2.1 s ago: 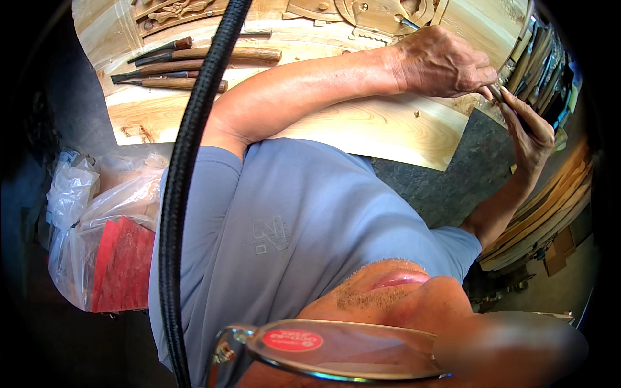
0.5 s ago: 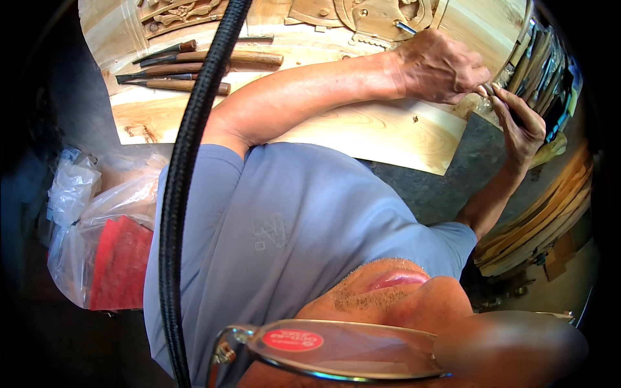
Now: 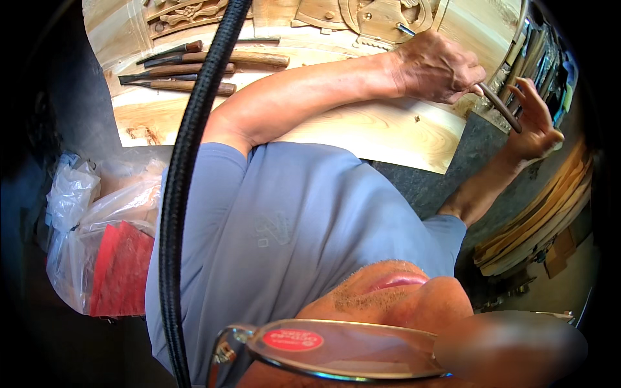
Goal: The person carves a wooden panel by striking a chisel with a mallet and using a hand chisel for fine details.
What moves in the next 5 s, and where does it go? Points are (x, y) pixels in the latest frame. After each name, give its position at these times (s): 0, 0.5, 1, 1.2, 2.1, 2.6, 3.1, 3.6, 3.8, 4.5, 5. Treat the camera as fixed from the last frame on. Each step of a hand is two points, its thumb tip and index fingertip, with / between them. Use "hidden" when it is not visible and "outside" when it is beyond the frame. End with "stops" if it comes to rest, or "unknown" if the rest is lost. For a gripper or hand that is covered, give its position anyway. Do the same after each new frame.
long wooden-handled carving chisel: (465, 74) (460, 80) (461, 91) (458, 90) (458, 84) (459, 78) (459, 76) (458, 73) (458, 72) (464, 68) (477, 91)
left hand: (479, 93)/(464, 74) (469, 96)/(464, 81) (468, 115)/(458, 94) (468, 116)/(457, 95) (470, 111)/(456, 89) (472, 103)/(459, 83) (473, 100)/(458, 79) (473, 94)/(460, 78) (473, 93)/(460, 77) (474, 82)/(465, 71) (466, 103)/(481, 101)
right hand: (560, 143)/(524, 80) (490, 114)/(498, 97) (478, 130)/(488, 116) (478, 129)/(487, 115) (482, 124)/(491, 111) (487, 117)/(494, 104) (488, 112)/(494, 98) (490, 109)/(494, 94) (491, 108)/(494, 92) (495, 100)/(497, 83) (483, 125)/(489, 111)

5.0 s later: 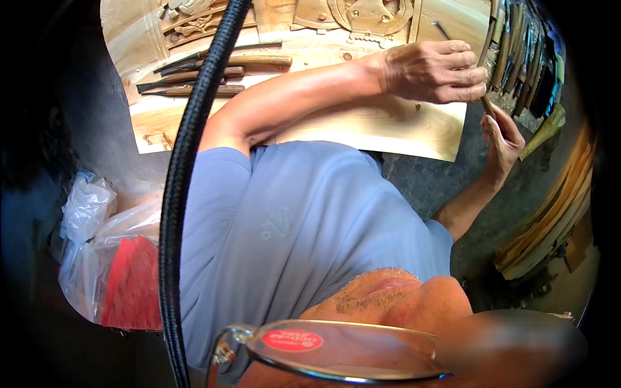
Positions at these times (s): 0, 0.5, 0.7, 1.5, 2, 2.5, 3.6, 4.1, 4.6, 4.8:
long wooden-handled carving chisel: (475, 80) (481, 76) (482, 76) (464, 73) (469, 65) (472, 52) (466, 45) (464, 47) (462, 50) (457, 50)
left hand: (464, 90)/(477, 86) (393, 20)/(395, 8) (388, 14)/(394, 3) (476, 127)/(492, 111) (479, 78)/(473, 66) (475, 54)/(479, 53) (478, 53)/(477, 34) (480, 56)/(475, 35) (478, 61)/(470, 44) (475, 61)/(463, 48)
right hand: (487, 115)/(490, 101) (475, 111)/(474, 101) (475, 108)/(474, 98) (484, 112)/(486, 97) (502, 95)/(502, 75) (513, 75)/(506, 58) (510, 66)/(501, 51) (506, 68)/(498, 52) (501, 72)/(495, 56) (495, 76)/(491, 58)

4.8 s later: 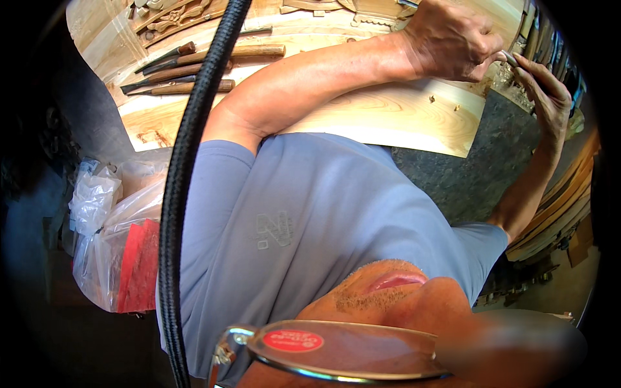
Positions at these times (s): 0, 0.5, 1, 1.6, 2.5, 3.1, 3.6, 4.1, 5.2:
long wooden-handled carving chisel: (481, 39) (484, 64) (487, 66) (492, 67) (477, 62) (491, 69) (496, 32) (514, 41) (495, 75)
left hand: (503, 56)/(490, 39) (496, 84)/(490, 66) (504, 92)/(486, 70) (515, 88)/(498, 65) (505, 97)/(483, 73) (515, 96)/(491, 74) (506, 41)/(516, 28) (517, 57)/(534, 45) (508, 106)/(500, 82)
right hand: (522, 73)/(518, 52) (515, 95)/(516, 79) (518, 106)/(521, 88) (523, 104)/(523, 83) (503, 103)/(506, 87) (518, 109)/(522, 91) (540, 64)/(532, 47) unknown

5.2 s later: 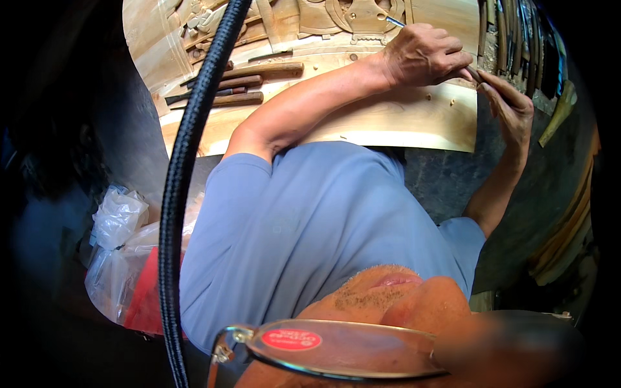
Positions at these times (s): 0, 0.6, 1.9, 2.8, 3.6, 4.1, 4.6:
long wooden-handled carving chisel: (453, 58) (461, 39) (454, 37) (440, 63) (444, 86) (449, 88) (510, 141)
left hand: (469, 78)/(457, 60) (457, 39)/(476, 37) (450, 41)/(465, 25) (464, 68)/(440, 58) (462, 110)/(442, 91) (478, 93)/(443, 78) (423, 102)/(420, 66)
right hand: (484, 86)/(481, 69) (500, 54)/(491, 39) (495, 50)/(485, 36) (470, 89)/(469, 73) (470, 120)/(466, 112) (486, 139)/(484, 111) (539, 154)/(523, 143)

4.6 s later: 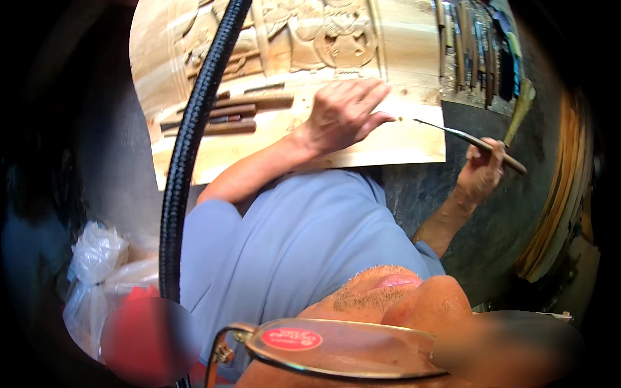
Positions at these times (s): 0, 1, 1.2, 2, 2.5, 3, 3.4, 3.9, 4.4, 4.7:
long wooden-handled carving chisel: (473, 141) outside outside (501, 8) (318, 106) (267, 85) (269, 80) (267, 81) (264, 77) (265, 72)
left hand: (394, 119)/(389, 90) (356, 151)/(349, 109) (361, 154)/(355, 107) (390, 160)/(395, 122) (228, 95)/(250, 100) (178, 81)/(233, 81) (185, 72)/(237, 78) (184, 73)/(236, 77) (114, 92)/(195, 52) (125, 97)/(204, 50)
right hand: (499, 145)/(484, 140) outside outside (491, 8)/(496, 6) (302, 110)/(313, 85) (256, 99)/(233, 89) (257, 97)/(236, 83) (256, 96)/(238, 83) (250, 91)/(243, 77) (251, 83)/(252, 71)

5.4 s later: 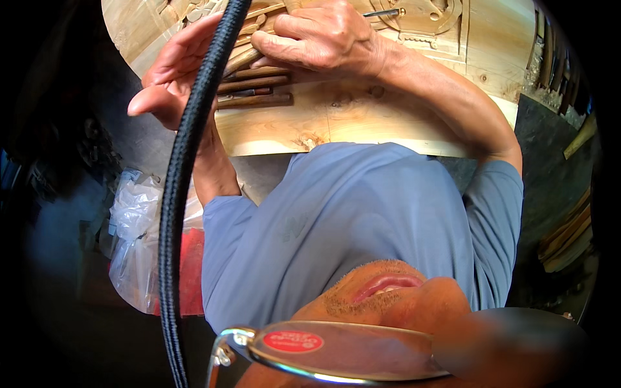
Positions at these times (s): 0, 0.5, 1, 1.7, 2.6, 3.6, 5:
long wooden-handled carving chisel: (299, 33) (303, 29) (297, 37) (307, 63) (298, 56) (299, 56) (300, 48)
left hand: (115, 137)/(199, 20) (93, 145)/(160, 28) (121, 117)/(196, 26) (159, 102)/(232, 42) (139, 135)/(236, 45) (137, 127)/(236, 44) (94, 154)/(176, 25)
right hand: (276, 51)/(273, 36) (281, 48)/(268, 30) (279, 51)/(268, 36) (282, 72)/(266, 60) (283, 72)/(261, 65) (277, 86)/(268, 67) (281, 67)/(293, 50)

